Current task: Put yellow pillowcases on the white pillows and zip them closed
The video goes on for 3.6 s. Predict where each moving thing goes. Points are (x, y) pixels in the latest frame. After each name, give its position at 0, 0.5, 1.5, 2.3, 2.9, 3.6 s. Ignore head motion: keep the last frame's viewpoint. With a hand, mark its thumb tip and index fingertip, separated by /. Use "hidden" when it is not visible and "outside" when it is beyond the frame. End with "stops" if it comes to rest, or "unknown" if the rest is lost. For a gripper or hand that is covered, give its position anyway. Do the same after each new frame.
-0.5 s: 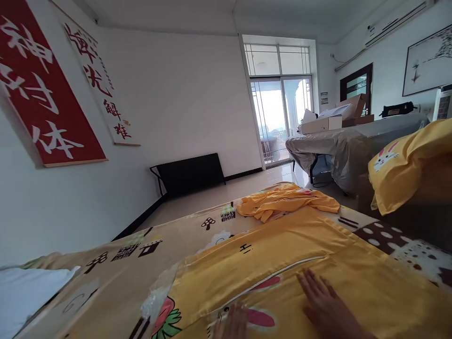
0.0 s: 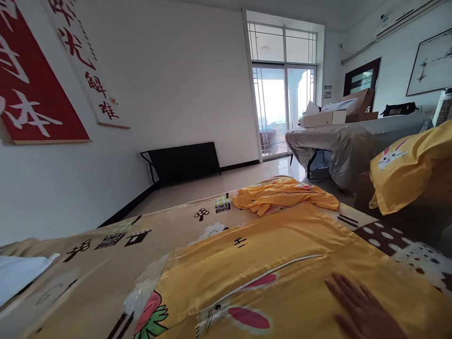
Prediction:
right hand: (339, 316)/(327, 283) (306, 265)/(296, 244) (301, 218)/(300, 208) (284, 221)/(279, 214) (265, 230)/(263, 223) (302, 216)/(300, 206)

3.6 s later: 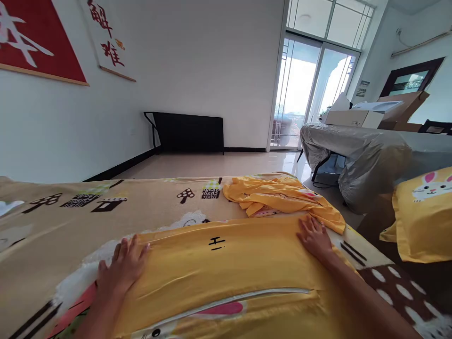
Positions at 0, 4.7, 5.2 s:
white pillow: (7, 207) (7, 207) outside
right hand: (299, 234)/(300, 220) (300, 321)/(293, 309) (290, 303)/(286, 288)

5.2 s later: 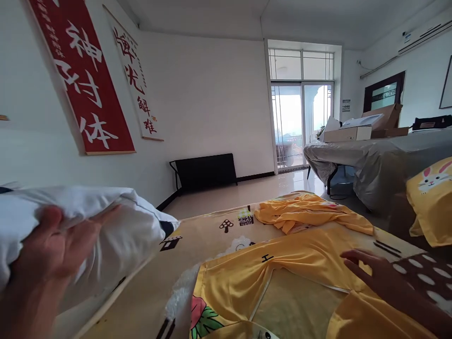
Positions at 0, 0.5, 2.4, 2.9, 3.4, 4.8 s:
white pillow: (95, 236) (183, 139) (339, 245) (343, 251) (354, 251) (361, 254)
right hand: (345, 263)/(340, 260) (261, 179)/(285, 122) (378, 239)/(369, 234) (294, 211)/(293, 200) outside/(295, 301) (301, 237)/(293, 237)

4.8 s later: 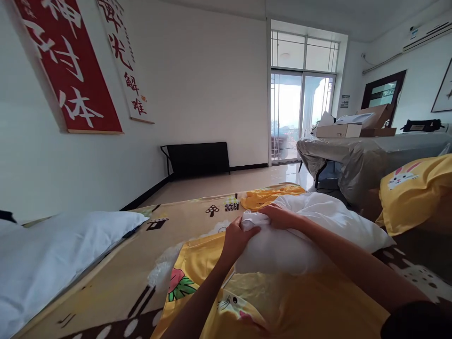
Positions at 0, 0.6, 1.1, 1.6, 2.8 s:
yellow rabbit-print pillowcase: (261, 301) (261, 301) (261, 301) (261, 301) (237, 309)
white pillow: (314, 235) (308, 233) (313, 214) (333, 202) (315, 239)
left hand: (262, 227)/(254, 219) (255, 219)/(248, 223) (274, 267)/(266, 246) (322, 256)/(322, 247) (243, 264)/(241, 259)
right hand: (269, 221)/(263, 221) (254, 244)/(254, 206) (272, 205)/(285, 202) (268, 203)/(284, 198) (264, 254)/(262, 253)

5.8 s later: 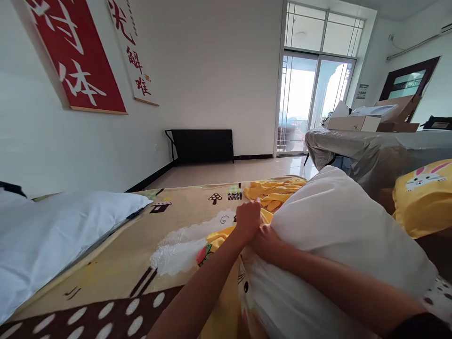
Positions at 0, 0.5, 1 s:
left hand: (256, 211)/(256, 207) (255, 242)/(259, 231) (224, 232)/(228, 241)
right hand: (252, 236)/(250, 240) (254, 229)/(252, 228) (258, 223)/(256, 224)

